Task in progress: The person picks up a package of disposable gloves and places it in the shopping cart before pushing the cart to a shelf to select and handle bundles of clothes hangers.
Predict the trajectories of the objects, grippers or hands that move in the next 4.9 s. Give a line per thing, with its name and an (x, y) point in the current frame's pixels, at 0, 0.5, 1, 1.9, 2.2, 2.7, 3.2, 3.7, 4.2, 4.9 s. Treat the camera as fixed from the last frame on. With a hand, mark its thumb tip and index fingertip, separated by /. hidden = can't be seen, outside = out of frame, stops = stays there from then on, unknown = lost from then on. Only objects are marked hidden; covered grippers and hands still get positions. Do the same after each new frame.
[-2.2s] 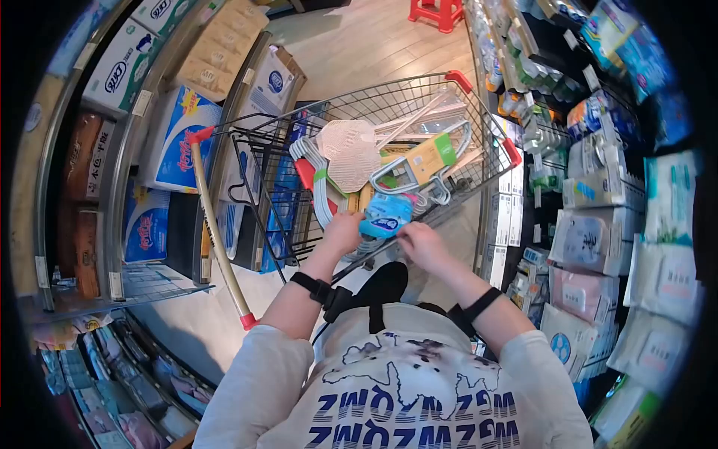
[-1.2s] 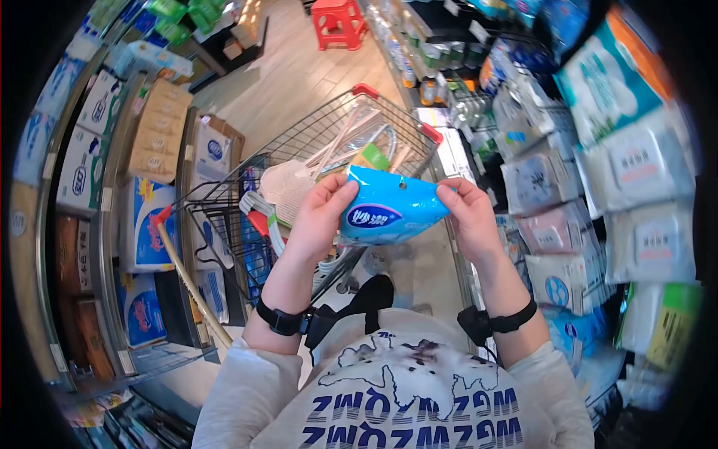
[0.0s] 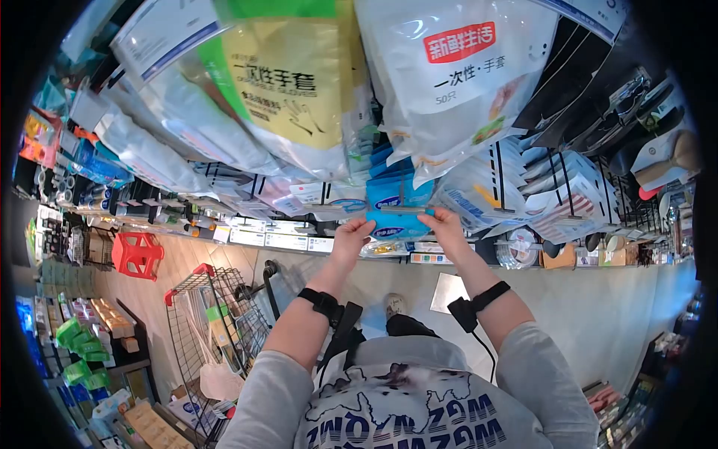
blue package of disposable gloves: (398, 222) (399, 210) (395, 201) (398, 198) (398, 198) hidden hidden hidden hidden hidden
left hand: (373, 224)/(374, 222) (373, 208)/(373, 207) (378, 199)/(376, 196) (336, 269)/(338, 264) (248, 351)/(251, 349) (220, 415)/(222, 415) (221, 414)/(223, 412) (227, 400)/(231, 403) (239, 362)/(244, 362) (240, 347)/(246, 349)
right hand: (420, 217)/(418, 214) (421, 197)/(418, 194) (419, 194)/(420, 193) (428, 224)/(436, 210) (374, 276)/(373, 274) (267, 309)/(268, 306) (200, 338)/(201, 337) (208, 327)/(202, 332) (218, 327)/(220, 328) (260, 331)/(262, 329)

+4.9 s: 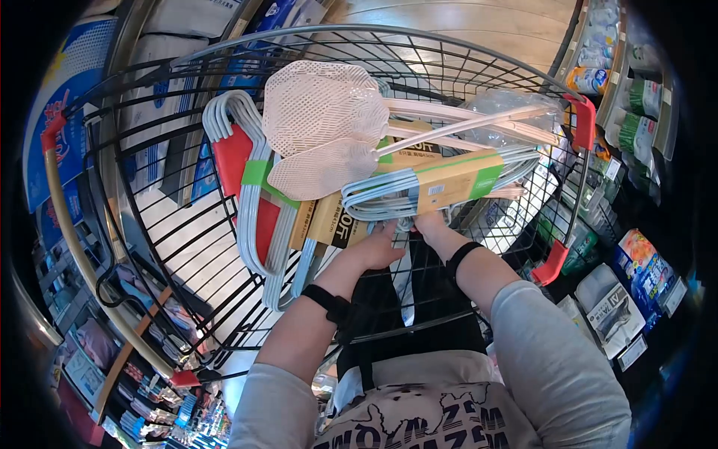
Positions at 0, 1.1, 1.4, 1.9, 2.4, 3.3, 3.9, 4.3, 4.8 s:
light blue hanger bundle with cardboard sleeve: (449, 182) (449, 182) (449, 182) (449, 182) (449, 182) (449, 182) (435, 188) (441, 189) (465, 307)
clear plastic-wrapped white pack: hidden hidden (442, 237) (456, 260) (572, 190) (483, 93) stops
left hand: (404, 253)/(391, 216) (400, 269)/(397, 229) (397, 278)/(395, 241) (386, 282)/(381, 248) (381, 283)/(377, 256) (403, 244)/(404, 226) (283, 299)/(276, 275) (140, 374)/(124, 361) (140, 387)/(117, 371)
right hand: (409, 209)/(409, 205) (428, 222)/(428, 219) (452, 250)/(447, 247) (480, 278)/(469, 279) (587, 227)/(594, 224) (452, 107)/(456, 104) (463, 185)/(457, 157) (463, 188)/(453, 161) (493, 354)/(505, 329)

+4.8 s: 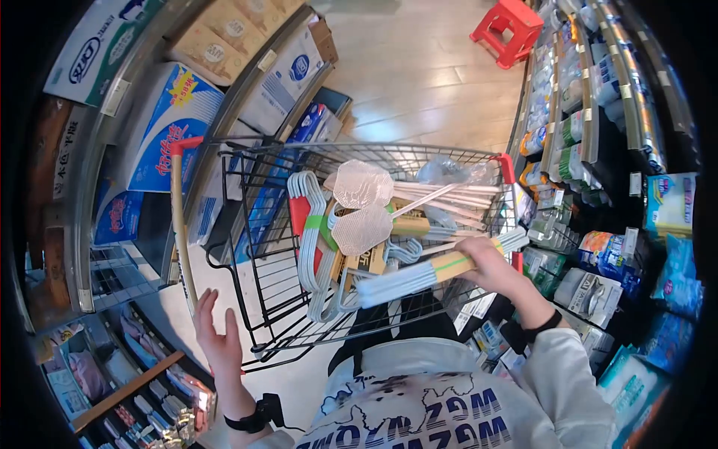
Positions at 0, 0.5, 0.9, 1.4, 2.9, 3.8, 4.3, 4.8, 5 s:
shopping cart with red corners: (353, 245) (353, 241) (245, 368) (245, 368) (325, 248) (489, 152) (486, 20) outside outside
light blue hanger bundle with cardboard sleeve: (443, 268) (550, 233) (490, 277) (427, 331) (211, 204) (392, 127) (414, 6) outside outside
left hand: (228, 312)/(214, 294) (196, 302)/(174, 281) (302, 382)/(298, 319) (270, 422)/(300, 390) (198, 286)/(191, 281) (350, 190)/(338, 184) (397, 39)/(381, 33) outside outside
right hand: (462, 276)/(457, 251) (590, 257)/(575, 217) (541, 311)/(526, 237) (461, 359)/(437, 283) (296, 330)/(294, 291) (449, 319)/(440, 281) (503, 132)/(487, 92) (493, 13)/(507, 20) outside

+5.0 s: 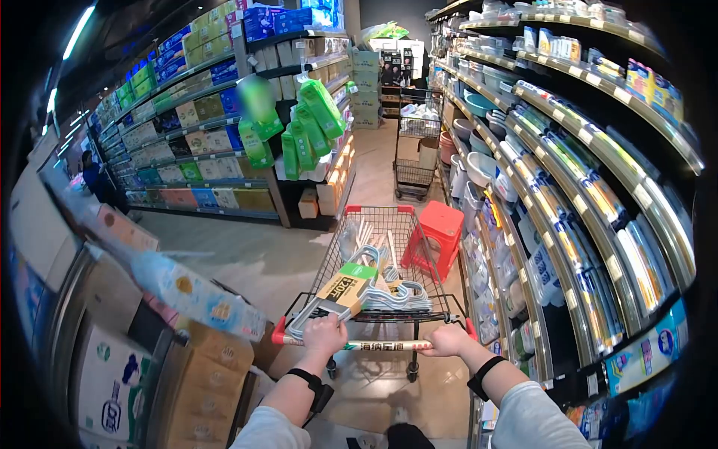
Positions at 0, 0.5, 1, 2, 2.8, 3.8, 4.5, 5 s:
shopping cart with red corners: (379, 281) (382, 209) (381, 177) (378, 142) (376, 133) (379, 129) stops
light blue hanger bundle with cardboard sleeve: (344, 291) (351, 208) (357, 172) (358, 131) (362, 122) (373, 115) stops
left hand: (342, 323)/(333, 324) (349, 230)/(342, 233) (352, 188)/(348, 190) (353, 141)/(350, 143) (359, 132)/(356, 133) (377, 123)/(374, 124) (374, 118)/(372, 119) (371, 118)/(369, 119)
right hand: (424, 354)/(433, 345) (414, 252)/(421, 248) (404, 204)/(411, 205) (390, 156)/(397, 158) (393, 145)/(399, 145) (409, 134)/(413, 133) (404, 126)/(408, 125) (402, 127)/(407, 126)

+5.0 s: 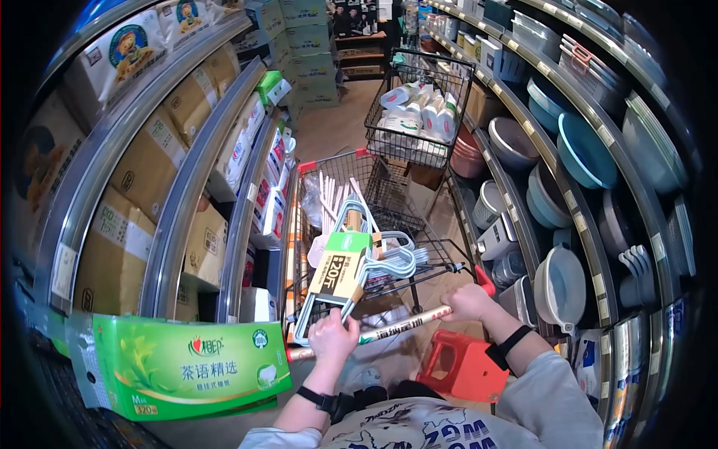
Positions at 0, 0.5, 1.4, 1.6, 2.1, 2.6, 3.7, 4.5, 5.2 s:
shopping cart with red corners: (361, 249) (353, 265) (346, 270) (347, 268) (353, 264) (352, 259) (339, 267) stops
black cart with paper cups: (413, 132) (413, 132) (413, 132) (413, 132) (413, 132) (413, 132) (416, 143) (401, 134) (384, 128)
light blue hanger bundle with cardboard sleeve: (338, 271) (340, 275) (330, 281) (330, 283) (326, 284) (318, 274) (301, 285) (298, 274) (311, 227)
left hand: (348, 317)/(340, 322) (342, 330)/(334, 332) (319, 334)/(310, 330) (318, 334)/(310, 329) (317, 336)/(308, 332) (322, 322)/(309, 322) (332, 320)/(326, 327) (335, 310)/(325, 315) (349, 255)/(339, 254)
right hand: (444, 319)/(455, 308) (437, 341)/(444, 329) (419, 351)/(423, 345) (417, 352)/(423, 346) (409, 355)/(414, 347) (440, 265)/(440, 263) (452, 143)/(457, 143) (453, 124)/(454, 121) (433, 99)/(438, 103)

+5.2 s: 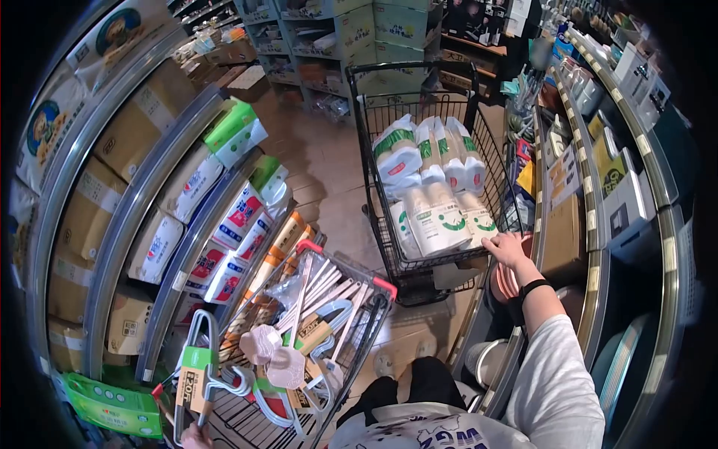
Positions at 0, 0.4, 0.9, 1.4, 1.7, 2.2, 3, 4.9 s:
black cart with paper cups: (432, 191) (425, 168) (401, 134) (358, 113) (329, 100) (298, 91) (285, 76) hidden
light blue hanger bundle with cardboard sleeve: (195, 378) (376, 212) (436, 134) (397, 103) (363, 85) (315, 71) (274, 59) (544, 46)
left hand: (205, 430)/(199, 424) (359, 279)/(354, 272) (431, 172)/(431, 166) (400, 132)/(395, 131) (370, 107)/(365, 108) (324, 86)/(320, 89) (289, 72)/(285, 74) (526, 29)/(525, 31)
right hand: (484, 243)/(492, 247) (501, 208)/(504, 212) (485, 154)/(488, 158) (436, 107)/(439, 112) (401, 85)/(403, 91) (361, 74)/(356, 76) (337, 59)/(326, 54) (557, 66)/(560, 65)

